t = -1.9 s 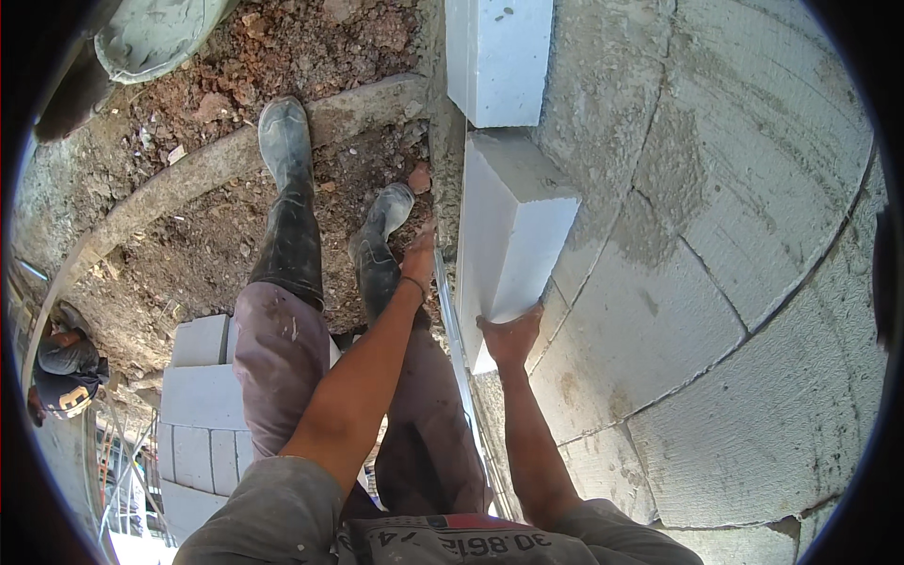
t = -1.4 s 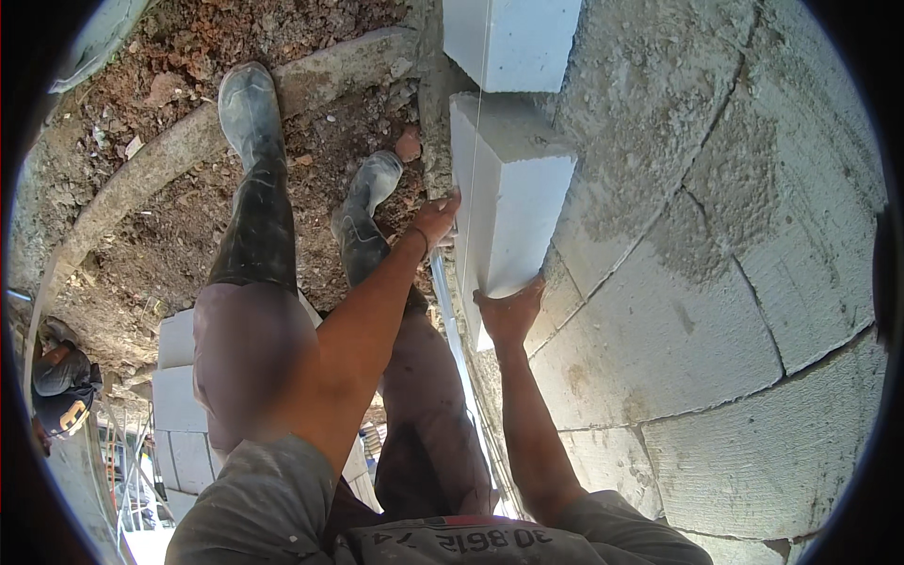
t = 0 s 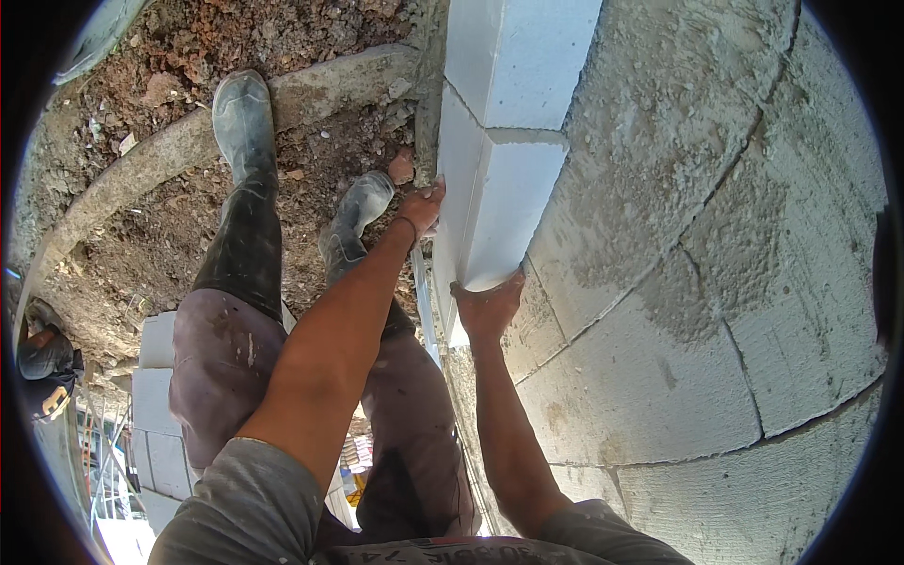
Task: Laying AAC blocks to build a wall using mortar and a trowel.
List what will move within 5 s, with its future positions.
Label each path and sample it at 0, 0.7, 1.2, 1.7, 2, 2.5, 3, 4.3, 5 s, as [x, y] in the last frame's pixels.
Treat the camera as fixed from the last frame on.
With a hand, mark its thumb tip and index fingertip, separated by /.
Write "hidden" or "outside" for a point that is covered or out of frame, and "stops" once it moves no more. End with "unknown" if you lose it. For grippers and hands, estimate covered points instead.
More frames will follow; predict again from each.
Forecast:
white AAC block: [494, 205] [491, 206] [487, 204] [476, 203] [462, 246] [464, 233] [456, 251] [469, 228] [466, 239]
left hand: [443, 179]/[444, 193] [437, 172]/[442, 194] [431, 171]/[442, 192] [467, 192]/[460, 195] [487, 191]/[446, 162] [489, 160]/[443, 151] [506, 165]/[460, 144] [518, 136]/[496, 112] [516, 153]/[496, 133]
right hand: [456, 285]/[514, 261] [452, 282]/[518, 262] [448, 278]/[511, 261] [448, 273]/[515, 261] [440, 352]/[477, 356] [399, 288]/[399, 282] [407, 253]/[405, 246] [441, 289]/[444, 248] [441, 305]/[440, 287]

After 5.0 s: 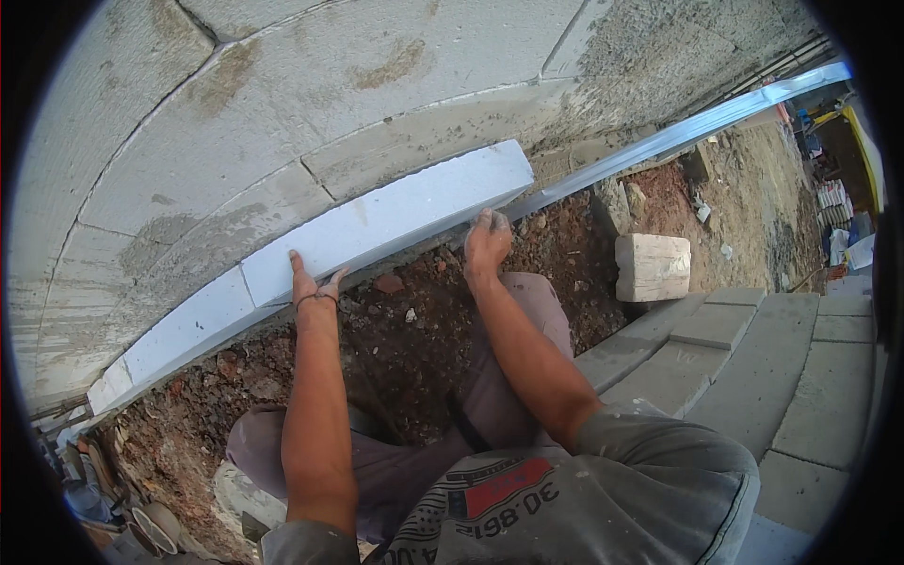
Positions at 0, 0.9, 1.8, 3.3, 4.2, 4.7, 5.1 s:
white AAC block: [388, 219] [367, 223] stops
trowel with wooden handle: [274, 554] [274, 554] outside [288, 420] [286, 407] [248, 398] [537, 180]
left hand: [279, 253]/[296, 255] [268, 245]/[297, 271] outside [247, 522]/[234, 535] [251, 530]/[241, 542] [249, 540]/[240, 551] [162, 492]/[150, 466]
right hand: [472, 206]/[465, 209] [331, 346]/[326, 343] [324, 359]/[323, 360] [305, 414]/[296, 402] [298, 397]/[298, 386] [287, 386]/[264, 360] [468, 215]/[471, 209]

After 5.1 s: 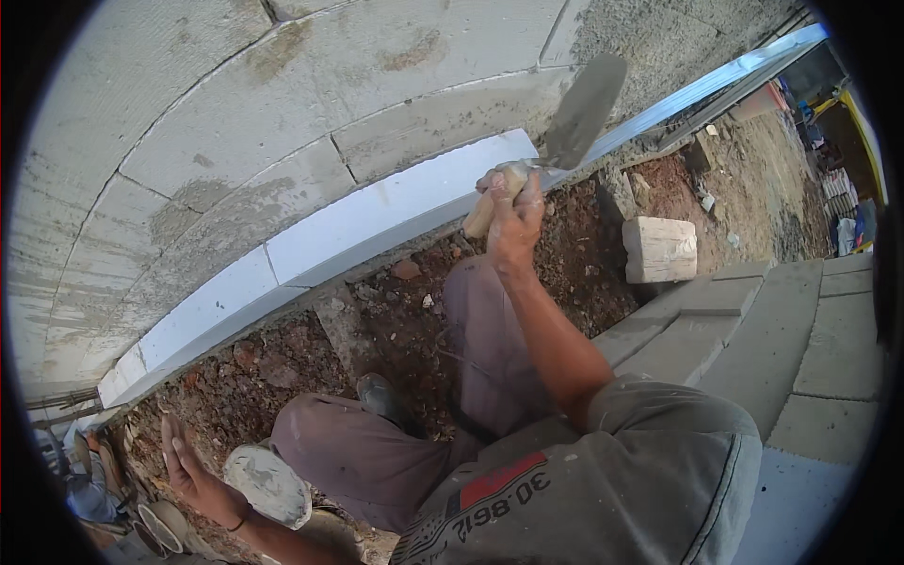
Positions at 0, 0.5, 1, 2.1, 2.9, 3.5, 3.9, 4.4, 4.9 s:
trowel with wooden handle: [554, 145] [628, 150] [589, 132] [584, 133] [553, 125] [628, 226] [572, 264] [561, 263] [568, 255]
left hand: [173, 444]/[164, 420] [423, 225]/[432, 187] [405, 209]/[417, 180] [423, 207]/[433, 175] [432, 202]/[440, 172] [413, 209]/[427, 177] [406, 227]/[417, 177] [408, 226]/[418, 177] [411, 220]/[424, 177]
right hand: [495, 177]/[498, 173] [579, 138]/[591, 144] [528, 126]/[542, 124] [528, 133]/[533, 129] [506, 138]/[513, 136] [617, 202]/[606, 203] [564, 235]/[559, 237] [553, 228]/[548, 228] [554, 221]/[548, 222]

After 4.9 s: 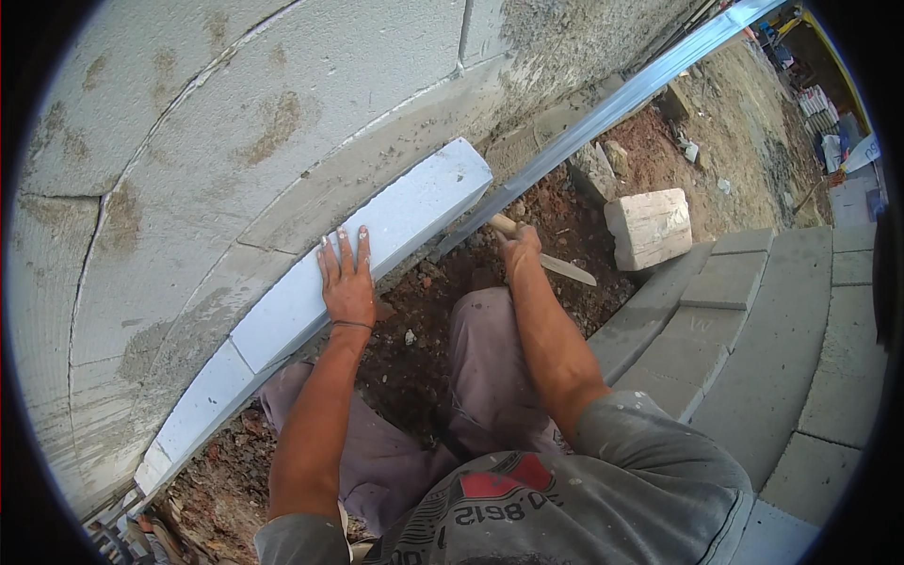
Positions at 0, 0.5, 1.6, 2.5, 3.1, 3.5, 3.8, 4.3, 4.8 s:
trowel with wooden handle: [545, 254] [542, 245] [552, 238] [577, 160] [563, 166] [562, 159] [599, 188] [674, 127] [552, 101]
left hand: [363, 273]/[362, 228] [364, 263]/[370, 225] [362, 265]/[369, 223] [353, 274]/[358, 233] [360, 274]/[355, 237] [365, 268]/[356, 231] [377, 255]/[372, 216] [365, 263]/[366, 227] [370, 258]/[368, 222]
right hand: [523, 220]/[517, 222] [509, 213]/[503, 214] [524, 208]/[512, 208] [542, 142]/[534, 141] [531, 150]/[515, 148] [519, 146]/[509, 142] [543, 177]/[538, 171] [582, 83]/[587, 83] [488, 122]/[502, 115]

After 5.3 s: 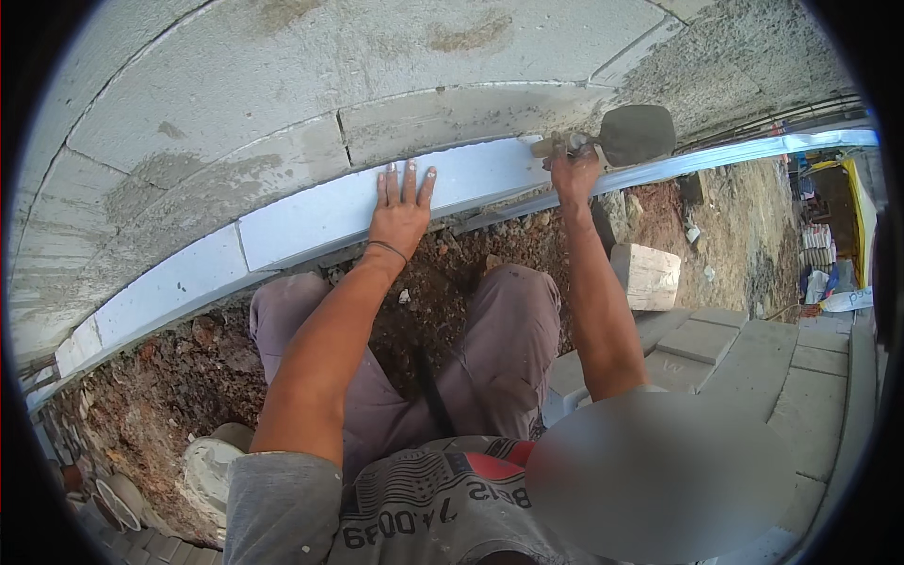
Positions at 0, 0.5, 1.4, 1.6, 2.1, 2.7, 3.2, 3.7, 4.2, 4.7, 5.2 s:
trowel with wooden handle: [607, 140] [651, 149] [664, 165] [601, 135] [600, 128] [607, 125] [600, 131] [646, 145] [651, 165] [638, 150] [592, 145]
right hand: [553, 142]/[562, 144] [598, 134]/[603, 137] [608, 132]/[620, 134] [558, 145]/[568, 140] [556, 138]/[567, 133] [556, 133]/[568, 131] [552, 139]/[561, 134] [589, 134]/[605, 129] [598, 151]/[609, 148] [576, 138]/[591, 132] [540, 143]/[554, 131]

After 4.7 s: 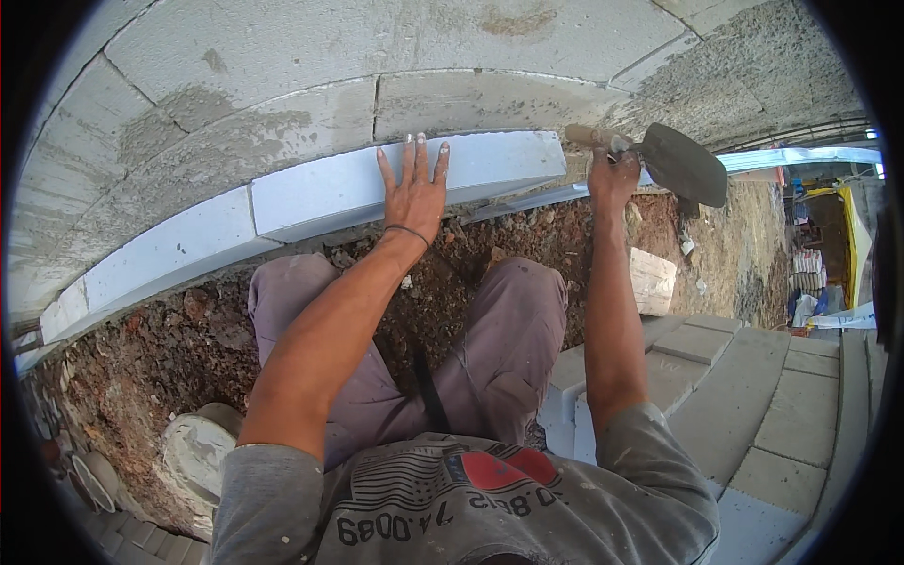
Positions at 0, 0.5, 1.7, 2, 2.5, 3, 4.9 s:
trowel with wooden handle: [650, 153] [606, 145] [640, 213] [601, 218] [610, 199] [640, 201] [614, 215]
left hand: [424, 184]/[443, 144] [428, 179]/[439, 147] [406, 185]/[425, 145] [394, 190]/[414, 153] [398, 185]/[405, 151] [445, 176]/[459, 138] [415, 187]/[433, 152]
right hand: [593, 136]/[607, 133] [558, 139]/[570, 130] [604, 181]/[594, 175] [610, 190]/[598, 183] [584, 174]/[576, 168] [613, 176]/[603, 166] [576, 193]/[575, 190]

